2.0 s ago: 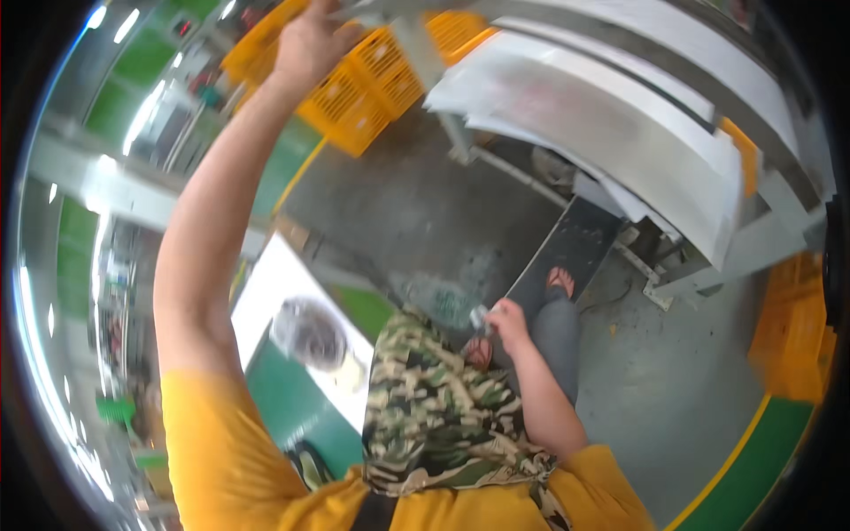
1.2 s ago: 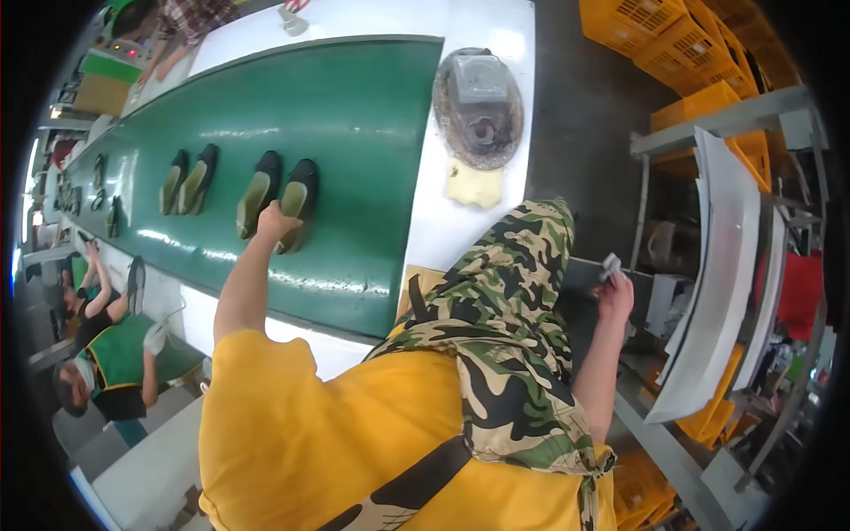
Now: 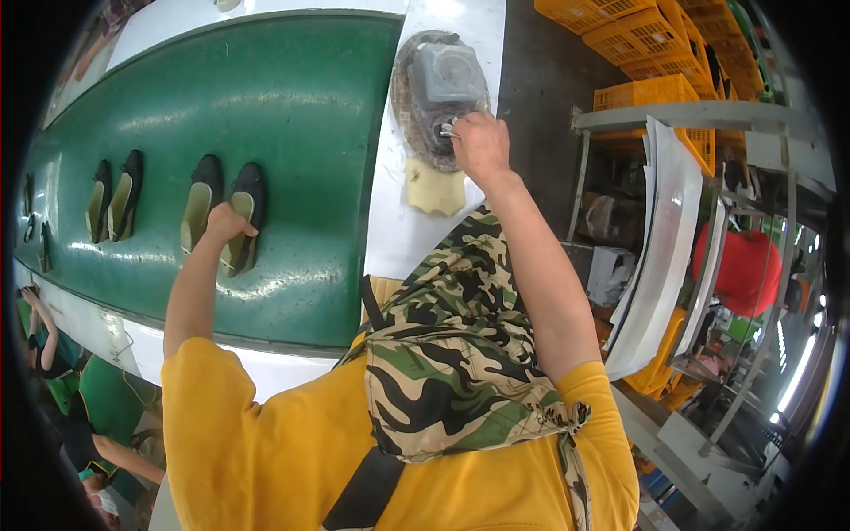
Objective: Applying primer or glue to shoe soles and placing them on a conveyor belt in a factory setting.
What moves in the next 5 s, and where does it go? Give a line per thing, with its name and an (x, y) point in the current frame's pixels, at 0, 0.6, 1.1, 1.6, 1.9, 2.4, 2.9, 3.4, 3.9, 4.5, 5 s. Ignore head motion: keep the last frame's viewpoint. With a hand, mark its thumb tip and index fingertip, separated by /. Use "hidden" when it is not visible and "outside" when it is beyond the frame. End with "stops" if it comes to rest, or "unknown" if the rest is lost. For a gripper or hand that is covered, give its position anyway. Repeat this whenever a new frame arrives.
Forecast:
small gray-white applicator cloth: (449, 130) (476, 150) (503, 179) (502, 185) (503, 196) (511, 201) (551, 184) (570, 163) (544, 230) (562, 294) (566, 264)
olive and black shoe: (243, 218) (242, 211) (320, 164) (422, 213) (430, 213) (445, 207) (469, 199) (478, 244) (477, 248) (518, 226) (594, 207)
left hand: (252, 233)/(232, 216) (249, 235)/(227, 215) (333, 192)/(329, 160) (467, 235)/(473, 189) (465, 242)/(472, 186) (466, 234)/(479, 189) (462, 261)/(476, 204) (489, 279)/(507, 220) (495, 251)/(503, 221) (536, 219)/(537, 207) (601, 231)/(609, 192)
right hand: (460, 138)/(458, 136) (482, 148)/(487, 149) (510, 177)/(515, 181) (511, 186)/(517, 188) (513, 193)/(521, 196) (522, 200)/(529, 203) (563, 186)/(569, 189) (579, 168)/(589, 174) (553, 236)/(563, 239) (568, 296)/(573, 298) (569, 266)/(571, 267)

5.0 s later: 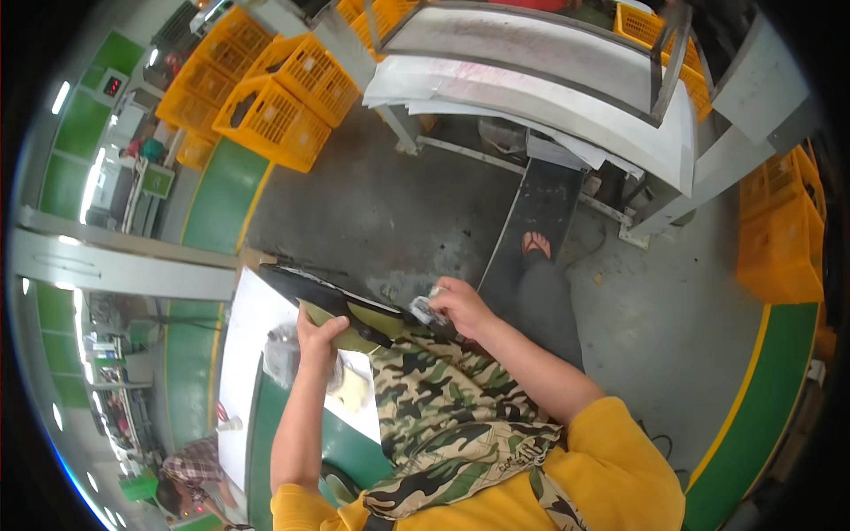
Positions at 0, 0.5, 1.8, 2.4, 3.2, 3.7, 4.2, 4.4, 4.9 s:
small gray-white applicator cloth: (426, 308) (453, 283) (454, 288) (455, 285) (490, 278) (471, 281) (394, 321) (361, 345) (357, 358)
olive and black shoe: (339, 308) (344, 94) (421, 38) stops
olive and black shoe: hidden hidden hidden hidden (335, 477) (332, 478) (254, 475) (257, 457) (248, 470)
left hand: (344, 319)/(326, 290) (369, 101)/(342, 83) (421, 81)/(398, 60) (398, 177)/(390, 148) (378, 485)/(358, 493) (368, 468)/(362, 474) (336, 427)/(325, 409) (364, 405)/(340, 385) (364, 399)/(338, 373)
right hand: (431, 303)/(435, 298) (460, 280)/(464, 279) (458, 284)/(464, 285) (461, 279)/(465, 277) (493, 269)/(493, 268) (472, 272)/(471, 271) (393, 312)/(395, 309) (362, 340)/(368, 334) (359, 350)/(364, 344)

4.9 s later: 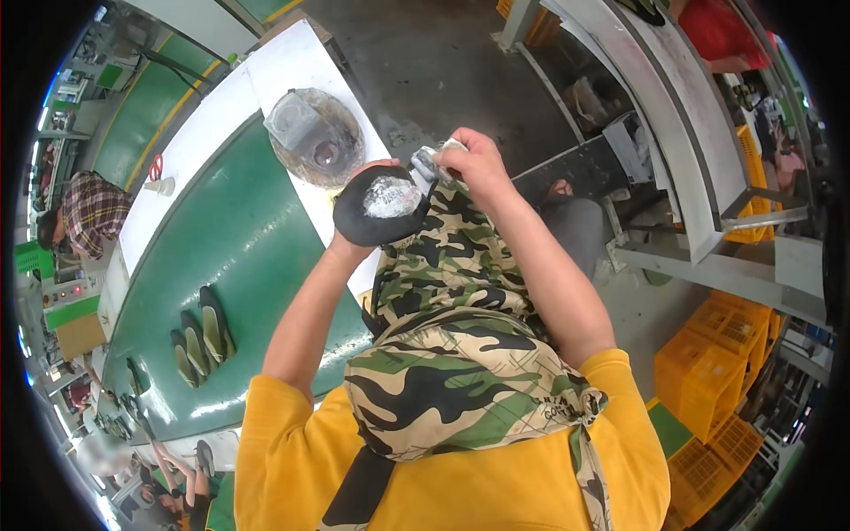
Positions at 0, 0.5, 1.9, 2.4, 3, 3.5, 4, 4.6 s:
small gray-white applicator cloth: (428, 162) (444, 162) (456, 152) (500, 209) (505, 182) (529, 180) stops
olive and black shoe: (381, 206) (406, 195) (438, 218) (434, 197) (483, 148) (627, 4) (692, 11) outside
left hand: (407, 211)/(391, 164) (425, 205)/(413, 165) (427, 206)/(453, 190) (409, 177)/(432, 172) (467, 175)/(452, 132) (599, 20)/outside (667, 8)/outside outside
right hand: (437, 156)/(448, 154) (452, 156)/(461, 155) (476, 151)/(487, 150) (513, 206)/(523, 203) (509, 180)/(516, 180) (534, 179)/(537, 181) (525, 179)/(526, 181) (528, 180)/(530, 185)

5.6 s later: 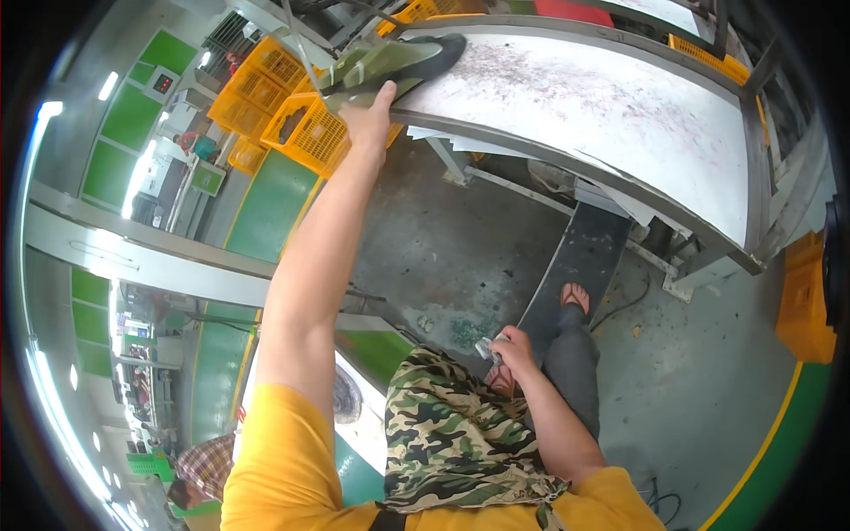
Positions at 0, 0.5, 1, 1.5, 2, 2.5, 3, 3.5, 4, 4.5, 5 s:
small gray-white applicator cloth: (486, 348) (497, 341) (525, 335) (506, 335) (370, 369) (344, 392) (344, 393) (363, 377) (338, 401) (332, 400) (320, 408)
olive and black shoe: (303, 510) (303, 510) (303, 510) (301, 499) (308, 497) (303, 486) (305, 488) (286, 485) (249, 475) (258, 482) (270, 472)
left hand: (388, 88)/(355, 97) (374, 373)/(347, 351) (377, 497)/(356, 498) (351, 500)/(336, 505) (361, 502)/(352, 505) (378, 496)/(362, 493) (377, 495)/(365, 491) (360, 479)/(356, 472) (348, 446)/(323, 427) (329, 443)/(310, 424) (343, 431)/(318, 416)
right hand: (492, 344)/(496, 343) (502, 335)/(507, 334) (527, 328)/(529, 322) (506, 329)/(507, 324) (370, 365)/(375, 362) (350, 389)/(349, 389) (350, 390)/(350, 392) (363, 374)/(368, 370) (339, 396)/(342, 390) (333, 396)/(335, 391) (321, 404)/(323, 398)

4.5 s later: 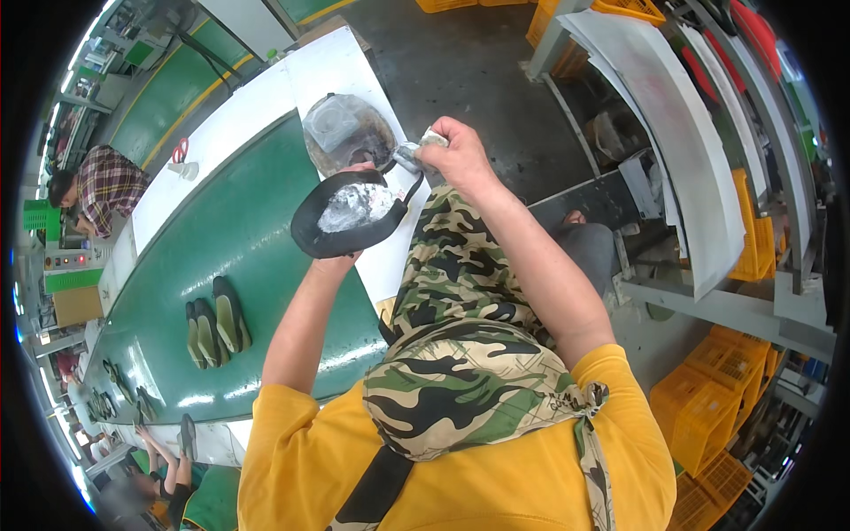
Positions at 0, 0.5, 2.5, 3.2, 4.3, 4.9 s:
small gray-white applicator cloth: (410, 155) (416, 152) (457, 183) (518, 193) (562, 196) (542, 208)
olive and black shoe: (351, 211) (380, 196) (432, 210) (405, 170) (491, 123) (689, 61)
left hand: (381, 208)/(366, 170) (409, 200)/(390, 163) (415, 204)/(437, 176) (384, 157)/(405, 148) (468, 112)/(476, 105) (681, 74)/(670, 30)
right hand: (418, 151)/(426, 147) (424, 148)/(433, 143) (476, 184)/(487, 176) (521, 196)/(527, 190) (565, 198)/(572, 195) (546, 208)/(551, 209)

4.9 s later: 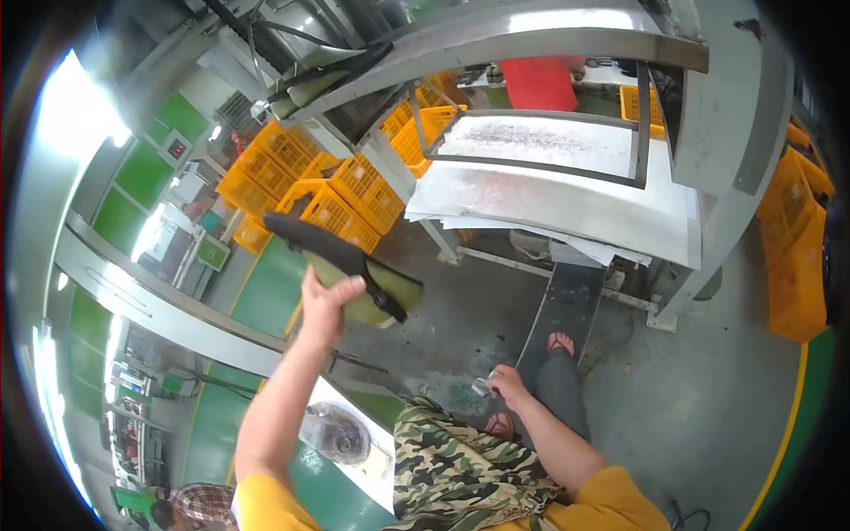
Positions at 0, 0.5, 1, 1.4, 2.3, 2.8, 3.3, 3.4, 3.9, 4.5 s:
small gray-white applicator cloth: (482, 386) (471, 387) (471, 386) (471, 391) (514, 396) (515, 395) (511, 396) (511, 396) (512, 374) (493, 372)
olive and black shoe: (348, 269) (277, 20) (342, 28) (324, 85) hidden hidden hidden hidden hidden hidden
left hand: (360, 280)/(341, 249) (302, 29)/(263, 2) (372, 39)/(351, 19) outside outside outside outside outside (359, 524)/(337, 522) outside
right hand: (485, 383)/(490, 380) (475, 384)/(479, 381) (475, 382)/(479, 379) (475, 388)/(478, 385) (517, 391)/(522, 386) (521, 390)/(524, 385) (516, 390)/(519, 386) (515, 389)/(517, 383) (516, 368)/(511, 367) (500, 367)/(496, 366)

